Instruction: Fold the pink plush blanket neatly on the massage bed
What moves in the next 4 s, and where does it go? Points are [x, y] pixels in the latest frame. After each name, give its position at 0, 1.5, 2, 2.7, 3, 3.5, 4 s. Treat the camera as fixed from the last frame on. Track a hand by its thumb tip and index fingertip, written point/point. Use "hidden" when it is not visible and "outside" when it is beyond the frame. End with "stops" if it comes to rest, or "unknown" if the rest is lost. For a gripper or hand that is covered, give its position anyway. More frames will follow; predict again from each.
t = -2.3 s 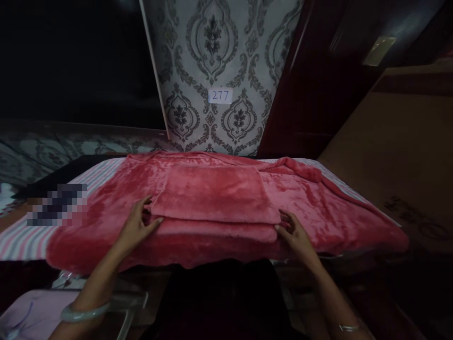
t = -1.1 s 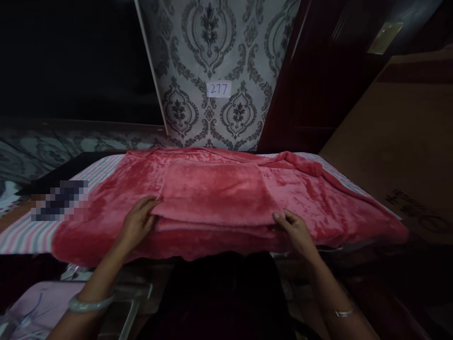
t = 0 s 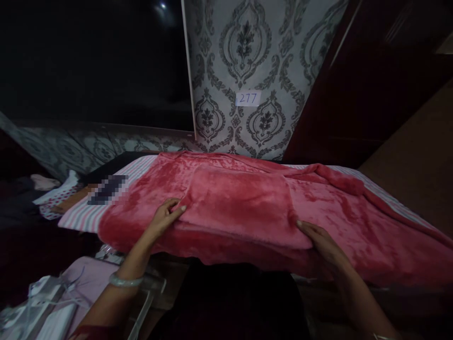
small folded pink plush blanket: [241, 206] [237, 202] [238, 202] [238, 197] [240, 181] [241, 185] [238, 200]
left hand: [187, 206]/[184, 204] [206, 163]/[206, 155] [210, 167]/[212, 162] [185, 170]/[191, 166] [201, 116]/[198, 114] [211, 119]/[208, 113] [186, 204]/[190, 200]
right hand: [295, 222]/[294, 228] [280, 173]/[278, 166] [285, 180]/[284, 174] [310, 189]/[299, 181] [305, 126]/[305, 119] [297, 128]/[301, 124] [297, 224]/[292, 215]

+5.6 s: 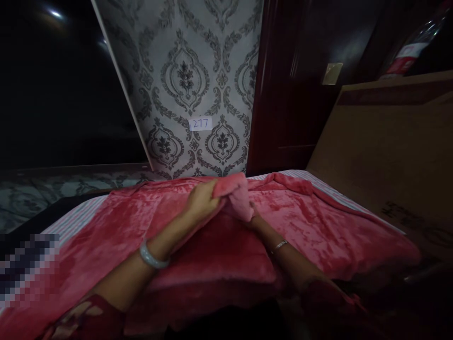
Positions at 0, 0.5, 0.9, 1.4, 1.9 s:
small folded pink plush blanket: [209, 231] [198, 233] [200, 233] [206, 236] [206, 240]

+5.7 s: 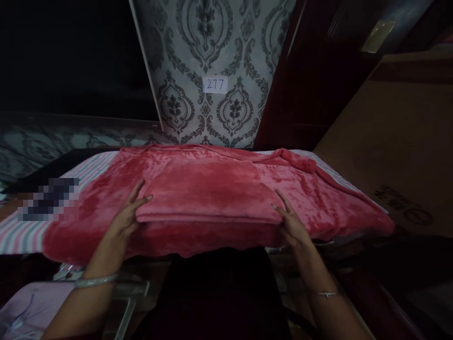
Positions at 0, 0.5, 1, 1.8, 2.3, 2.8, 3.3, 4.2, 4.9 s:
small folded pink plush blanket: [210, 191] [211, 170] [205, 178] [206, 186] stops
right hand: [274, 201]/[274, 185] [308, 138]/[307, 131] [264, 185]/[261, 181] [223, 173]/[226, 159] [217, 177]/[219, 167] [218, 178]/[219, 168] [218, 165]/[221, 160] [229, 168]/[231, 165] [229, 169]/[231, 166]

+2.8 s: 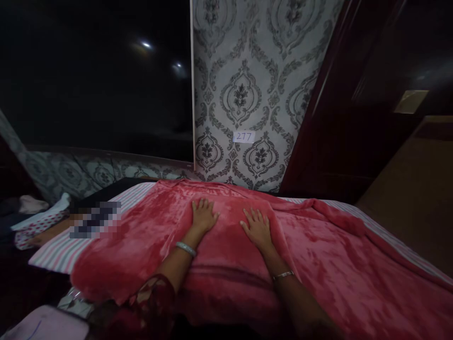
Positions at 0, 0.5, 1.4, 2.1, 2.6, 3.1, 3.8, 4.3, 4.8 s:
left hand: [219, 213]/[213, 203] [214, 208]/[207, 200] [235, 208]/[231, 199] [201, 195]/[196, 195] [196, 194]/[192, 194] [206, 207]/[205, 198] [189, 227]/[186, 215] [222, 246]/[222, 228] [205, 249]/[206, 232]
right hand: [243, 222]/[244, 210] [244, 208]/[248, 202] [255, 212]/[257, 208] [255, 213]/[257, 209] [256, 212]/[257, 208] [256, 213]/[258, 209] [255, 207]/[257, 204] [249, 241]/[250, 226] [270, 253]/[268, 238]

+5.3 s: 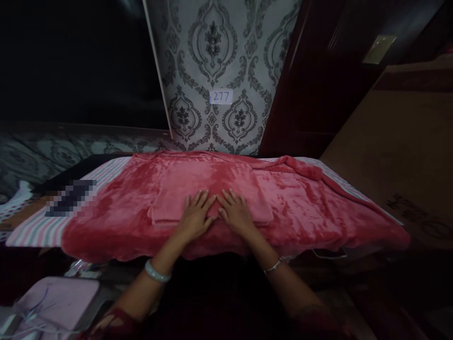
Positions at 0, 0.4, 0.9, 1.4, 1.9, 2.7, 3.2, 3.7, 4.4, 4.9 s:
small folded pink plush blanket: [211, 192] [211, 192] [211, 192] [213, 188] [212, 185] [214, 209] stops
left hand: [212, 216]/[213, 198] [214, 222]/[215, 204] [165, 222]/[173, 203] [155, 201]/[162, 187] [150, 130]/[152, 129] [218, 190]/[215, 178] [199, 185]/[195, 174] [193, 182]/[190, 174] [219, 186]/[220, 179] [204, 183]/[201, 175]
right hand: [222, 209]/[218, 196] [220, 216]/[216, 203] [260, 224]/[251, 206] [270, 204]/[259, 192] [284, 131]/[282, 124] [218, 184]/[216, 176] [232, 183]/[233, 175] [236, 183]/[237, 176] [220, 185]/[217, 178] [230, 183]/[231, 176]

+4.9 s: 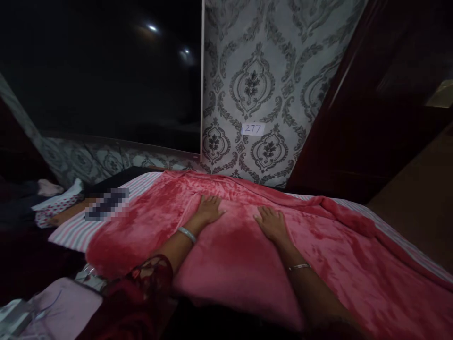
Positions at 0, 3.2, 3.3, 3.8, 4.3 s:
small folded pink plush blanket: [235, 247] [240, 217] [245, 193] [234, 233] [233, 234]
left hand: [227, 212]/[224, 201] [187, 154]/[182, 153] [190, 139]/[183, 137] [164, 257]/[173, 252] [206, 233]/[208, 216]
right hand: [255, 217]/[256, 209] [324, 172]/[323, 170] [336, 151]/[337, 148] [306, 290]/[298, 276] [274, 247]/[273, 228]

